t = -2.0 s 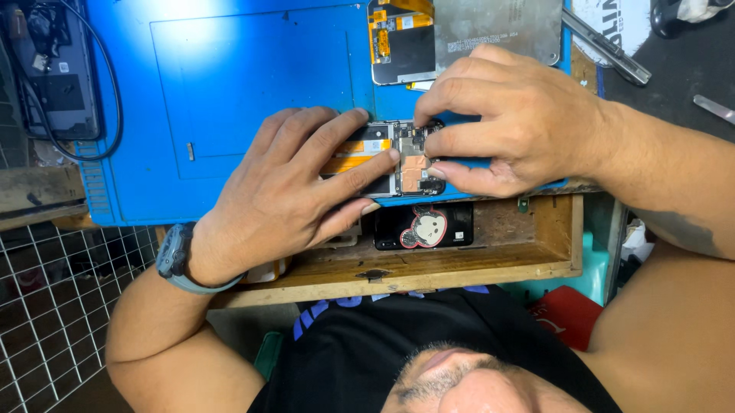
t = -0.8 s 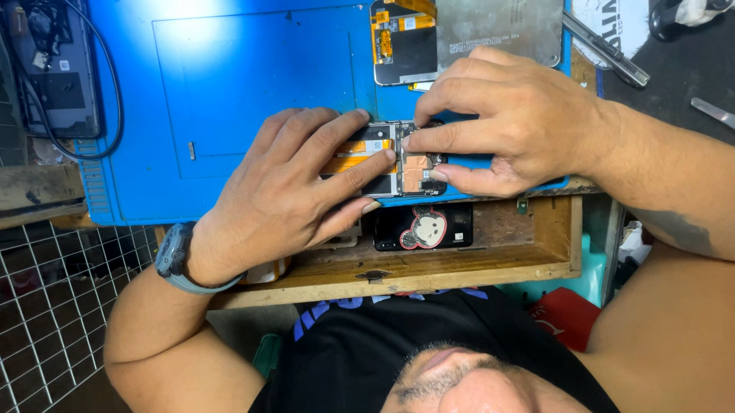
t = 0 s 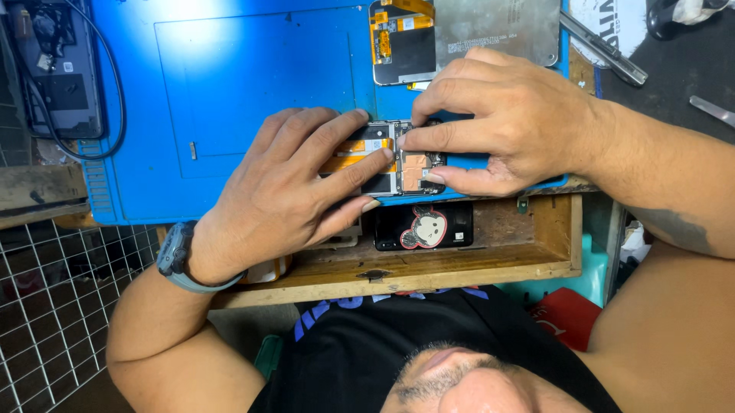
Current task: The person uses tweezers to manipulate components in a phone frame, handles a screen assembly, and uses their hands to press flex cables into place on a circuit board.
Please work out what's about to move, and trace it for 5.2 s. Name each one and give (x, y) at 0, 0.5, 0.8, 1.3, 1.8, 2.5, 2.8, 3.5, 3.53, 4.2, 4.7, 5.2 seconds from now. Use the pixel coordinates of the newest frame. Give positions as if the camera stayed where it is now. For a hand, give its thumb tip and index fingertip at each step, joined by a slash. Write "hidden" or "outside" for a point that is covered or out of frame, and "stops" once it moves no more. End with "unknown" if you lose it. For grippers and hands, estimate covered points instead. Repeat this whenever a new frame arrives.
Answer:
opened phone frame with circuit board and orange flex cables: (367, 158) (368, 159) (369, 159) (367, 160) (368, 159) (369, 152) (372, 147) (373, 139) (374, 143) (370, 153) (365, 161) (374, 157)
black eye loupe with white tape: (670, 17) (670, 17) (670, 17) (670, 17) (670, 17) (670, 17) (670, 17) (596, 1) (555, 38) (459, 154) (462, 156) (466, 158)
left hand: (369, 199)/(386, 145) (369, 201)/(386, 146) (367, 200)/(386, 145) (367, 201)/(384, 147) (366, 200)/(382, 146) (367, 195)/(384, 143) (370, 190)/(390, 136) (367, 182)/(387, 127) (368, 183)/(387, 128) (371, 195)/(371, 127) (362, 203)/(366, 118) (408, 164)/(373, 123)
right hand: (439, 175)/(409, 146) (438, 174)/(410, 145) (426, 167)/(413, 143) (423, 144)/(414, 123) (434, 130)/(426, 114) (498, 283)/(558, 351) (519, 205)/(506, 210) (580, 48)/outside (561, 65)/outside (441, 157)/(440, 104) (441, 158)/(449, 112) (449, 157)/(459, 109)

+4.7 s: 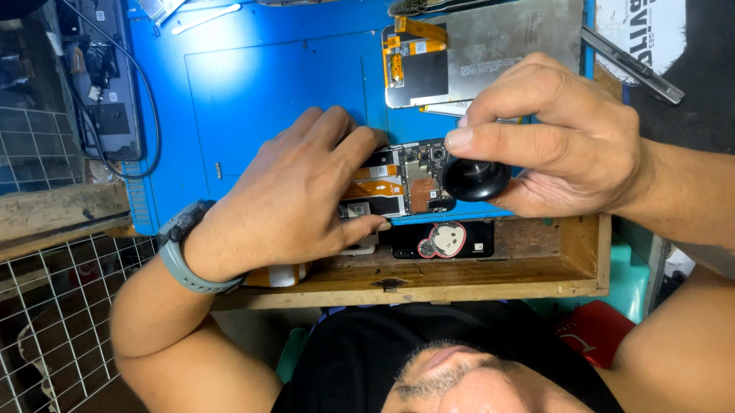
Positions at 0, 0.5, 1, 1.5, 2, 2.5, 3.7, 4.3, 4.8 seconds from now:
opened phone frame with circuit board and orange flex cables: (377, 182) (384, 180) (428, 138) (469, 160) (498, 197) (510, 206) (515, 211) stops
black eye loupe with white tape: (475, 177) (480, 179) (529, 206) (562, 284) (553, 318) stops
left hand: (374, 223)/(377, 141) (417, 188)/(384, 146) (471, 152)/(436, 83) (475, 153)/(436, 83) (464, 160)/(454, 83) (463, 162)/(457, 87) (441, 143)/(452, 90) (442, 147)/(452, 90) (438, 137)/(451, 87)
right hand: (450, 184)/(453, 143) (457, 184)/(463, 142) (511, 219)/(557, 198) (547, 271)/(566, 233) (574, 266)/(566, 238) (566, 265)/(565, 247) (552, 283)/(546, 259) (546, 283)/(541, 259) (546, 281)/(541, 260)

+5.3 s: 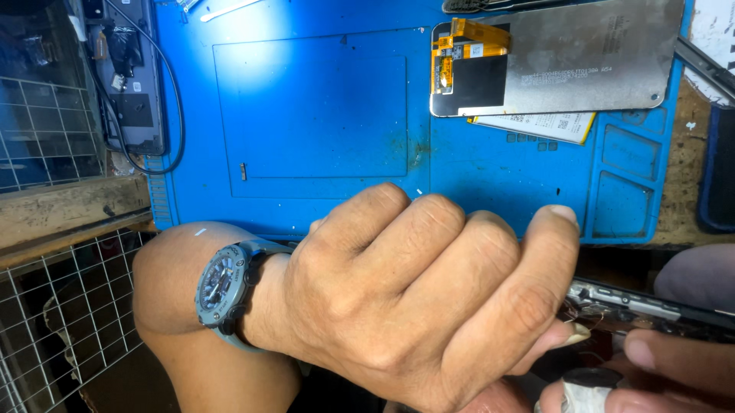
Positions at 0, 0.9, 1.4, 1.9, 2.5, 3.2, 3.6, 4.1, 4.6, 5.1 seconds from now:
opened phone frame with circuit board and orange flex cables: (580, 304) (578, 302) (579, 303) (578, 302) (578, 302) (576, 303) (580, 304) (579, 304) (540, 266) (418, 210)
black eye loupe with white tape: (591, 392) (589, 390) (589, 390) (587, 390) (588, 390) (587, 390) (589, 392) (589, 391) outside (650, 182)
left hand: (507, 286)/(533, 207) (503, 281)/(530, 205) (499, 277)/(534, 208) (496, 273)/(532, 206) (493, 275)/(529, 204) (497, 278)/(532, 209) (496, 278)/(526, 206) (493, 275)/(527, 207) (517, 287)/(494, 187) (450, 265)/(384, 173)
right hand: (592, 356)/(590, 326) (591, 357)/(588, 328) (589, 357)/(589, 328) (589, 352)/(589, 327) (585, 349)/(588, 326) (582, 346)/(585, 323) (582, 342)/(585, 321) (581, 337)/(585, 314) (533, 273)/(548, 238) (682, 122)/(720, 78)

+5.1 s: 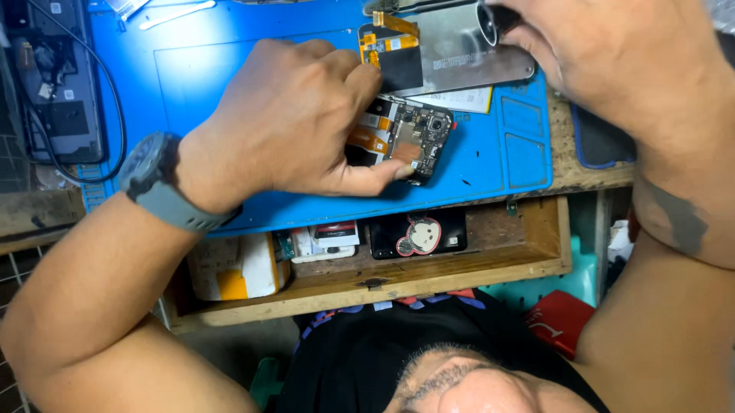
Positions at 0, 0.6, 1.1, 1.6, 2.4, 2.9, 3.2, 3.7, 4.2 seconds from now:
opened phone frame with circuit board and orange flex cables: (370, 126) (369, 140) (367, 144) (370, 163) (388, 196) (446, 142) (440, 128) (402, 158) (403, 161)
black eye loupe with white tape: (496, 22) (475, 33) (459, 37) stops
left hand: (399, 168)/(340, 101) (399, 190)/(359, 108) (388, 192)/(370, 110) (383, 249)/(364, 133) (375, 302)/(432, 141) (417, 102)/(399, 85) (406, 120)/(420, 105) (381, 139)/(398, 127) (379, 143)/(386, 127)
right hand: (519, 50)/(527, 13) (505, 57)/(485, 7) (473, 118)/(456, 86) (441, 178)/(428, 172) (436, 197)/(425, 198) (470, 183)/(463, 180) (448, 184)/(438, 174) (442, 196)/(456, 161) (442, 191)/(457, 156)

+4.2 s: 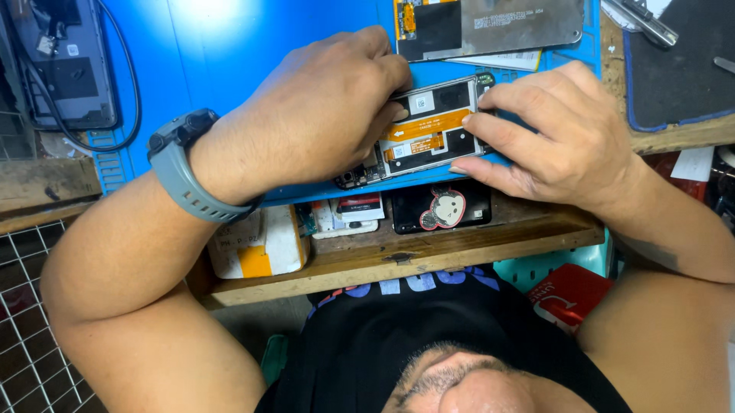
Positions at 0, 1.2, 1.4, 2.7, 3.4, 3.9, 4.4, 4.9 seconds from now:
opened phone frame with circuit board and orange flex cables: (416, 130) (391, 130) stops
left hand: (390, 108)/(399, 89) (369, 187)/(354, 161) (373, 191)/(364, 155) (367, 187)/(359, 157) (360, 196)/(375, 150) (360, 199)/(374, 153) (358, 200)/(374, 150) (358, 200)/(364, 155)
right hand: (457, 163)/(477, 124) (393, 191)/(383, 137) (394, 192)/(380, 137) (408, 189)/(420, 137) (406, 189)/(419, 139) (407, 190)/(418, 141) (405, 195)/(384, 141) (399, 200)/(384, 142)

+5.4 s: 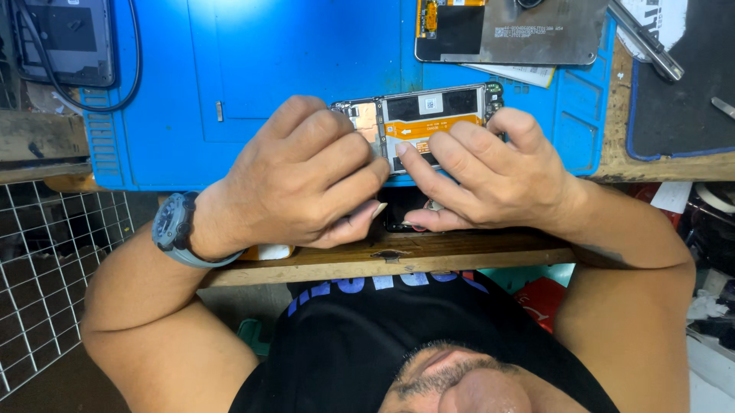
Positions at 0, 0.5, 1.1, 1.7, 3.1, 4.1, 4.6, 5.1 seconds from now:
left hand: (375, 201)/(380, 161) (375, 204)/(392, 153) (377, 201)/(380, 164) (371, 192)/(380, 155) (374, 192)/(384, 150) (376, 170)/(376, 140) (397, 174)/(398, 124) (398, 161)/(383, 136)
right hand: (407, 215)/(403, 144) (411, 216)/(423, 137) (409, 216)/(422, 136) (411, 216)/(417, 147) (408, 214)/(406, 147) (407, 215)/(414, 148) (413, 198)/(438, 124) (411, 195)/(432, 126)

